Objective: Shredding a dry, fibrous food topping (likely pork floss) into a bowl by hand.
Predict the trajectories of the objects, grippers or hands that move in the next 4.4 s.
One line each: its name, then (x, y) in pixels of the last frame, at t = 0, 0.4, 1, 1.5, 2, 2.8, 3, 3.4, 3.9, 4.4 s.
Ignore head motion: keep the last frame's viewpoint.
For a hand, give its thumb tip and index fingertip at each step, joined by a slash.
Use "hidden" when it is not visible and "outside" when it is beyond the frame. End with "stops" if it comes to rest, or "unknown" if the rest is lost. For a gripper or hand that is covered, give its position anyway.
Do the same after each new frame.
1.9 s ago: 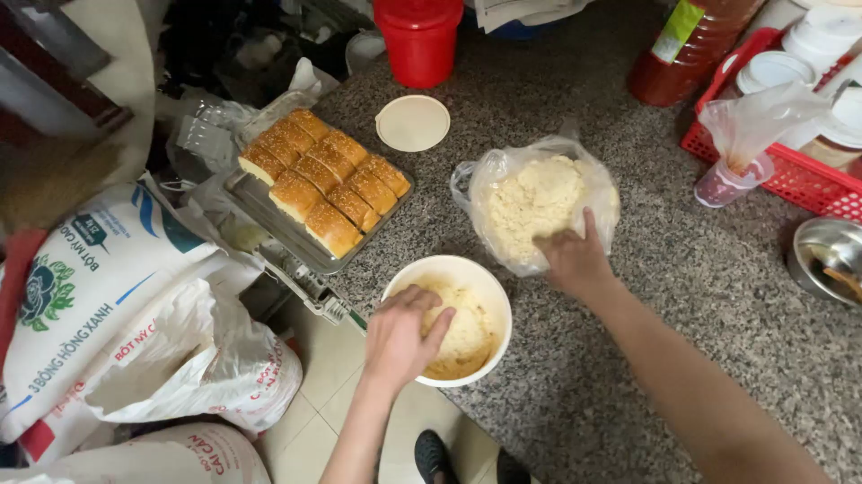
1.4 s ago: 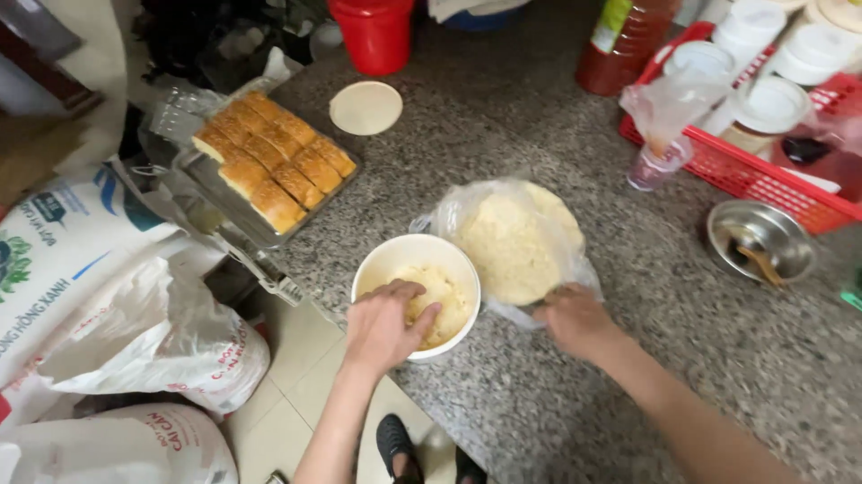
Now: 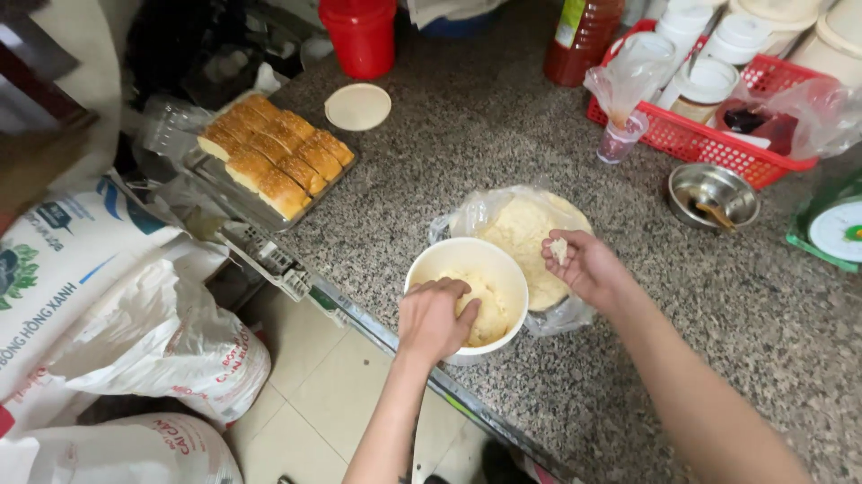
white plastic bowl: (466, 296) (463, 316) (491, 337) stops
small clump of pork floss: (558, 250) (553, 264) (509, 307) (515, 291) (486, 285) (485, 285) (486, 287) (511, 283) (483, 284) hidden
left hand: (476, 304)/(466, 294) (465, 302)/(469, 288) (487, 295)/(489, 290) (474, 290)/(484, 281) (481, 287)/(486, 268) (479, 285)/(485, 290) (481, 285)/(485, 292) (467, 275)/(475, 281) (481, 283)/(485, 288) (458, 273)/(468, 280)
right hand: (566, 233)/(552, 233) (555, 241)/(548, 250) (503, 292)/(494, 287) (515, 279)/(509, 269) (493, 293)/(487, 281) (494, 286)/(488, 286) (496, 285)/(487, 286) (502, 280)/(494, 281) (491, 287)/(485, 285) (512, 273)/(501, 278)

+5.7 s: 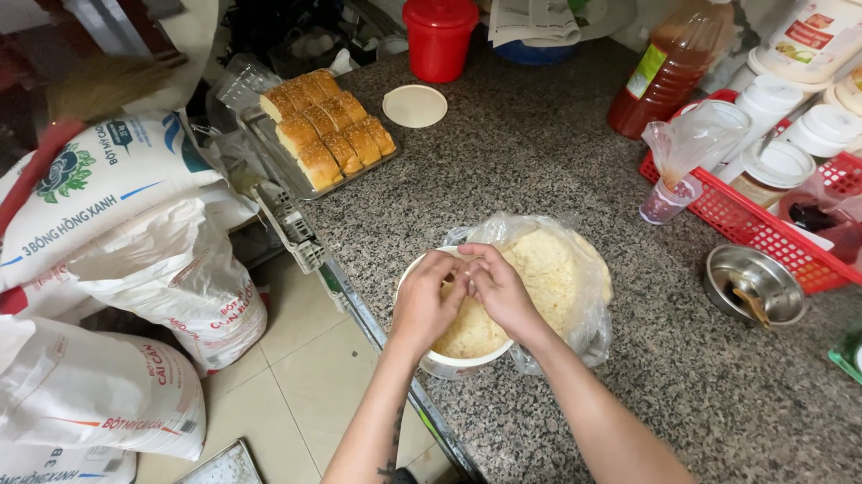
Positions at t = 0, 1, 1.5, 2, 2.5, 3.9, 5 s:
left hand: (464, 277)/(464, 277) (439, 258)/(443, 262) (456, 268)/(457, 272) (443, 262)/(450, 261) (447, 264)/(453, 262) (454, 271)/(454, 273) (455, 266)/(455, 267)
right hand: (474, 265)/(459, 246) (477, 255)/(465, 269) (480, 256)/(471, 261) (467, 269)/(460, 277) (464, 267)/(458, 266) (462, 268)/(458, 267) (475, 261)/(468, 260)

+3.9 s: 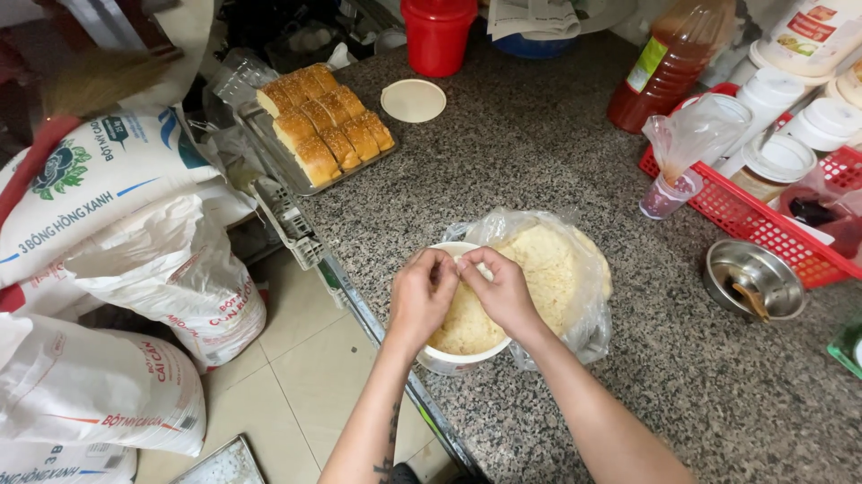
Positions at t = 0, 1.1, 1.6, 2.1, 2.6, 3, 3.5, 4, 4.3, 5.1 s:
small clump of pork floss: (457, 261) (469, 259) (476, 254) hidden hidden hidden hidden hidden (456, 264) (479, 278)
left hand: (454, 268)/(453, 270) (454, 263)/(454, 263) (426, 252)/(434, 257) (437, 257)/(441, 259) (458, 270)/(457, 274) (439, 258)/(444, 260) (450, 270)/(450, 274) (453, 266)/(454, 269) (448, 265)/(451, 267) (459, 272)/(457, 257)
right hand: (461, 265)/(457, 264) (474, 258)/(467, 257) (483, 253)/(473, 253) (478, 255)/(470, 256) (466, 260)/(461, 263) (476, 256)/(470, 255) (479, 257)/(473, 255) (463, 263)/(457, 265) (465, 263)/(458, 269) (486, 241)/(475, 232)

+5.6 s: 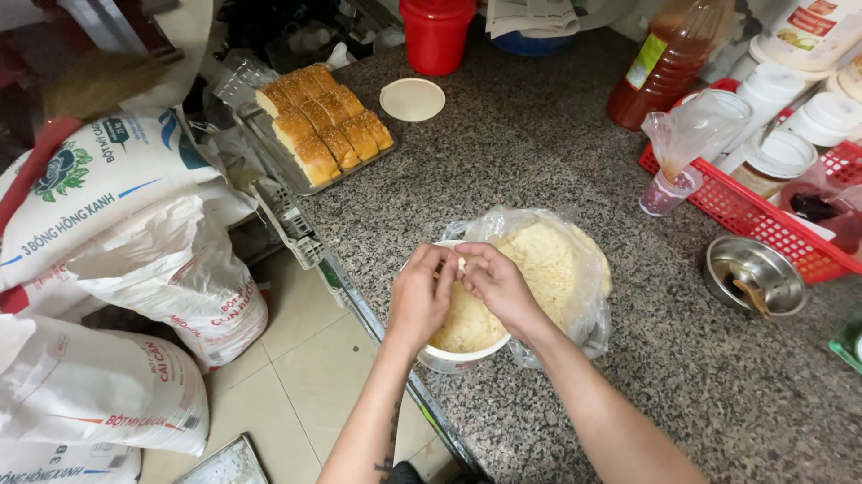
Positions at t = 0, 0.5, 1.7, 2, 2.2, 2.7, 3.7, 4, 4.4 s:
left hand: (453, 265)/(456, 269) (441, 255)/(445, 259) (457, 270)/(458, 272) (457, 267)/(457, 270) (449, 261)/(451, 263) (456, 267)/(455, 270) (430, 250)/(439, 259) (456, 269)/(456, 272) (451, 260)/(449, 264)
right hand: (468, 270)/(458, 248) (471, 260)/(462, 255) (462, 261)/(457, 257) (464, 259)/(459, 260) (467, 262)/(461, 262) (464, 262)/(460, 261) (480, 252)/(471, 254) (464, 261)/(460, 262) (474, 253)/(464, 258)

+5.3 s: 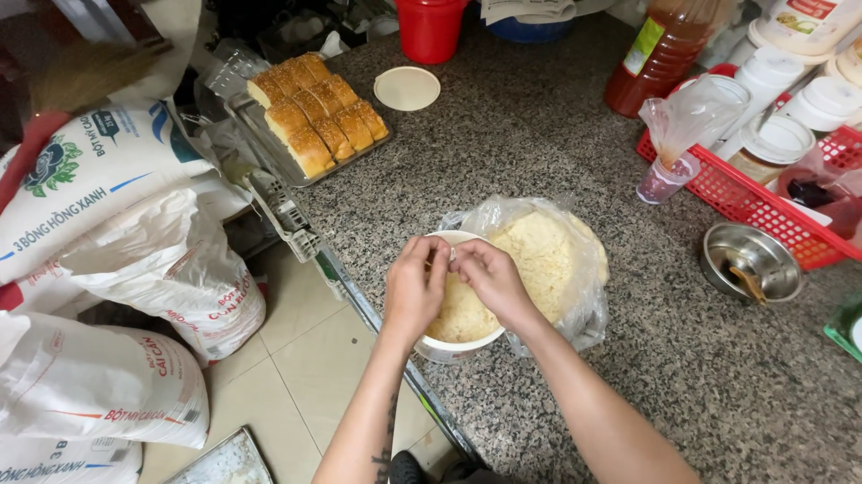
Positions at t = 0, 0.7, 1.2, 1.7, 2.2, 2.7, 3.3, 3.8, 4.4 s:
small clump of pork floss: (453, 255) hidden hidden hidden hidden hidden (449, 246) (455, 250) (473, 261)
right hand: (461, 262)/(448, 257) (473, 246)/(465, 249) (464, 249)/(457, 248) (463, 250)/(457, 253) (458, 254)/(453, 255) (463, 249)/(456, 252) (456, 253)/(451, 246) (468, 251)/(462, 253) (459, 268)/(461, 234)

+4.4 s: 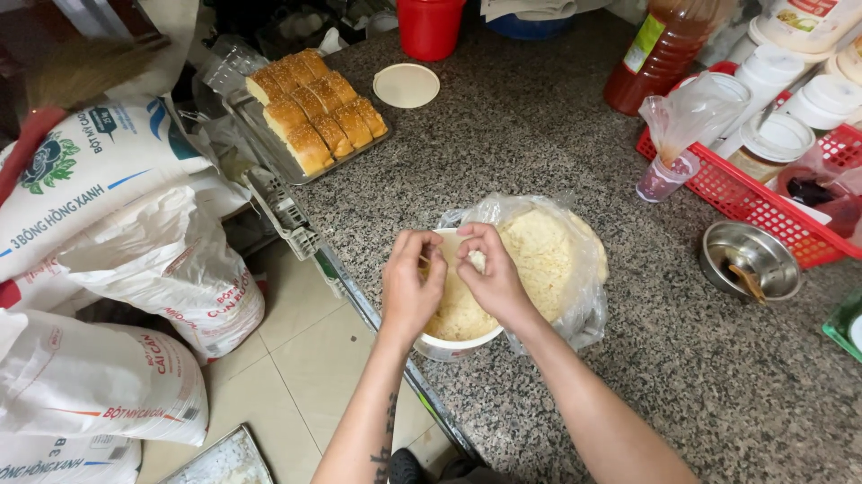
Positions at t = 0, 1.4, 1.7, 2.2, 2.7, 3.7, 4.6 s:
small clump of pork floss: (473, 258) hidden hidden hidden hidden (467, 254) (449, 256)
left hand: (439, 254)/(440, 246) (441, 250)/(444, 250) (449, 255)/(451, 258) (446, 253)/(449, 255) (443, 252)/(446, 254) (455, 267)/(457, 258) (444, 252)/(448, 258)
right hand: (459, 265)/(460, 231) (462, 247)/(456, 248) (460, 247)/(454, 249) (457, 249)/(453, 251) (459, 247)/(453, 252) (473, 263)/(472, 218) (455, 250)/(451, 249)

